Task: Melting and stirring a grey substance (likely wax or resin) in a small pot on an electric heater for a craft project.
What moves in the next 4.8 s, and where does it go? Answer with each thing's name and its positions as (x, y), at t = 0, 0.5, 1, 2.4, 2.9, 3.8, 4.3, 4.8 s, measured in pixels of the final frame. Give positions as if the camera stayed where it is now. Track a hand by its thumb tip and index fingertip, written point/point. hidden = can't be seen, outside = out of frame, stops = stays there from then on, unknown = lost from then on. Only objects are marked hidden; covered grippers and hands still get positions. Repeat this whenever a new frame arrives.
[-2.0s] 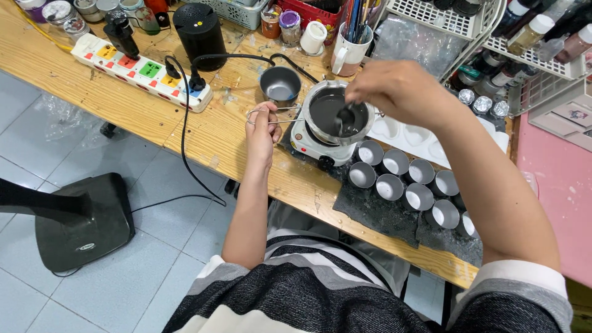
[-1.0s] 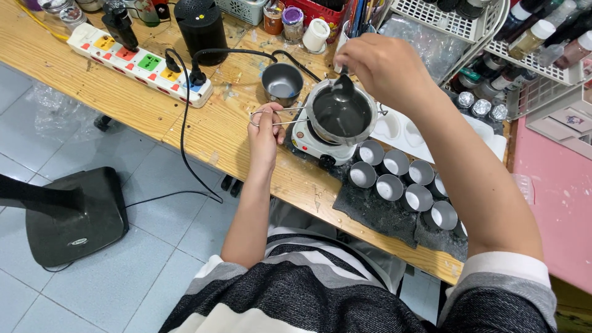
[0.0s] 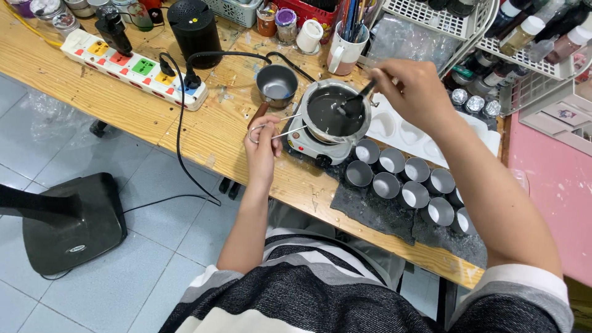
metal spoon: (362, 95) (354, 102) (352, 131) (379, 103) (378, 95) (401, 110) (392, 115) (399, 126)
left hand: (271, 123)/(278, 122) (281, 140)/(283, 141) (282, 141)/(284, 142) (282, 143)/(286, 143) (292, 156)/(302, 159) (306, 158)/(301, 169) stops
right hand: (371, 79)/(372, 76) (378, 99)/(368, 100) (375, 142)/(367, 135) (411, 109)/(402, 107) (411, 95)/(402, 93) (453, 114)/(438, 116) (429, 130)/(420, 131) (438, 136)/(430, 139)

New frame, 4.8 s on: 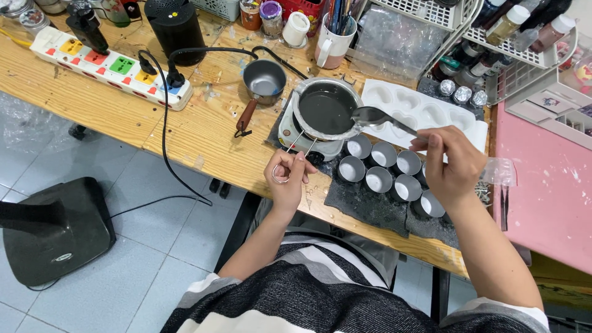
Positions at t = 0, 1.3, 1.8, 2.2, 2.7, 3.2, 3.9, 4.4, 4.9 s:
metal spoon: (392, 121) (378, 105) (363, 86) (370, 98) (387, 106) (401, 106) (388, 116) (395, 113) (383, 105)
left hand: (301, 154)/(297, 168) (310, 158)/(300, 173) (312, 159)/(302, 174) (312, 159)/(302, 174) (312, 158)/(303, 174) (295, 146)/(285, 162) (298, 148)/(289, 163) (300, 149)/(290, 164) (303, 151)/(293, 166)
right hand: (432, 130)/(424, 133) (403, 102)/(397, 103) (382, 89)/(380, 86) (390, 103)/(388, 101) (419, 102)/(413, 105) (453, 110)/(438, 114) (433, 123)/(420, 123) (435, 128)/(422, 128) (420, 118)/(408, 116)

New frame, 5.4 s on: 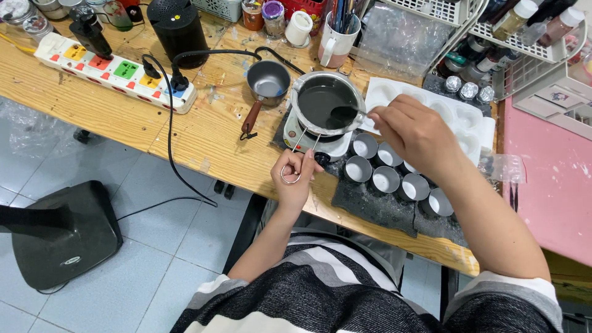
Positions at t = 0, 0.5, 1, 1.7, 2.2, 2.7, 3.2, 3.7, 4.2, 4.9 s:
metal spoon: (359, 112) (362, 100) (350, 85) (320, 102) (318, 108) (316, 113) (314, 119) (317, 115) (328, 116) (326, 123)
left hand: (311, 153)/(301, 171) (321, 165)/(311, 175) (270, 137)/(282, 136) (260, 115)/(273, 116) (259, 117)/(274, 116) (261, 117)/(275, 116) (263, 119)/(276, 117) stops
right hand: (373, 120)/(376, 117) (386, 93)/(375, 95) (359, 79)/(362, 80) (327, 95)/(319, 95) (296, 100)/(287, 98) (343, 115)/(325, 110) (339, 135)/(317, 135) (346, 131)/(317, 126) (368, 141)/(335, 131) (361, 156)/(345, 143)

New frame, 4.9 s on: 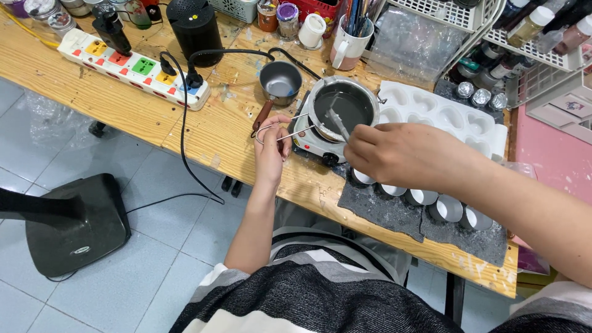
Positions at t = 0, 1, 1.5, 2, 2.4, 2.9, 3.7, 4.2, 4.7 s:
metal spoon: (339, 126) (337, 132) (346, 136) (349, 141) (322, 126) (341, 138) (325, 130) (326, 124) (339, 126)
right hand: (374, 161)/(358, 147) (375, 172)/(363, 156) (385, 172)/(365, 158) (384, 185)/(372, 170) (354, 162)/(339, 144) (378, 177)/(364, 165) (362, 171)/(339, 152) (367, 162)/(343, 145) (374, 163)/(350, 150)

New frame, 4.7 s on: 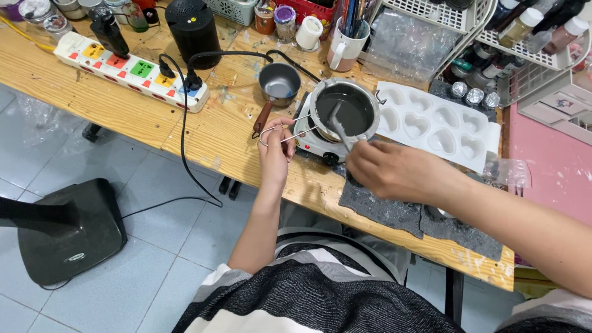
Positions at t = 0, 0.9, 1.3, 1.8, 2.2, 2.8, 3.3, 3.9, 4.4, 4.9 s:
metal spoon: (339, 129) (325, 113) (337, 106) (353, 97) (366, 89) (363, 106) (332, 123) (338, 115) (362, 116) (357, 127)
right hand: (375, 166)/(352, 152) (311, 100)/(302, 101) (326, 85)/(324, 82) (360, 119)/(347, 116) (386, 95)/(385, 94) (376, 106)/(374, 106) (365, 155)/(341, 146) (377, 154)/(352, 137) (392, 153)/(374, 137) (384, 160)/(367, 145)

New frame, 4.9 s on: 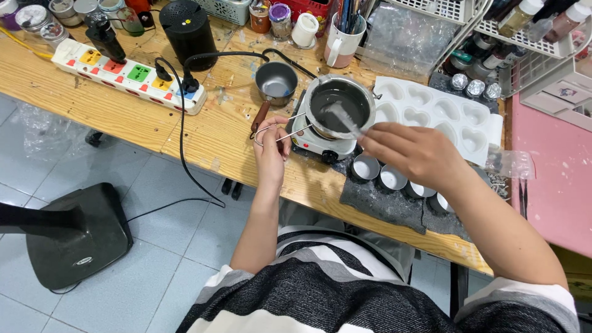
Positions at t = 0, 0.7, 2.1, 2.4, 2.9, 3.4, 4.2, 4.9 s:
metal spoon: (348, 122) hidden (366, 99) (372, 110) (371, 94) (377, 91) (389, 104) (411, 112)
left hand: (273, 124)/(286, 122) (272, 125)/(285, 121) (295, 134)/(299, 134) (298, 138)/(299, 136) (308, 153)/(307, 146) (294, 153)/(303, 138) (281, 147)/(296, 133) (282, 149)/(297, 134)
right hand: (376, 154)/(357, 140) (331, 123)/(317, 119) (403, 95)/(392, 95) (395, 105)/(387, 103) (406, 103)/(401, 100) (415, 93)/(401, 89) (421, 128)/(413, 120) (452, 130)/(438, 124)

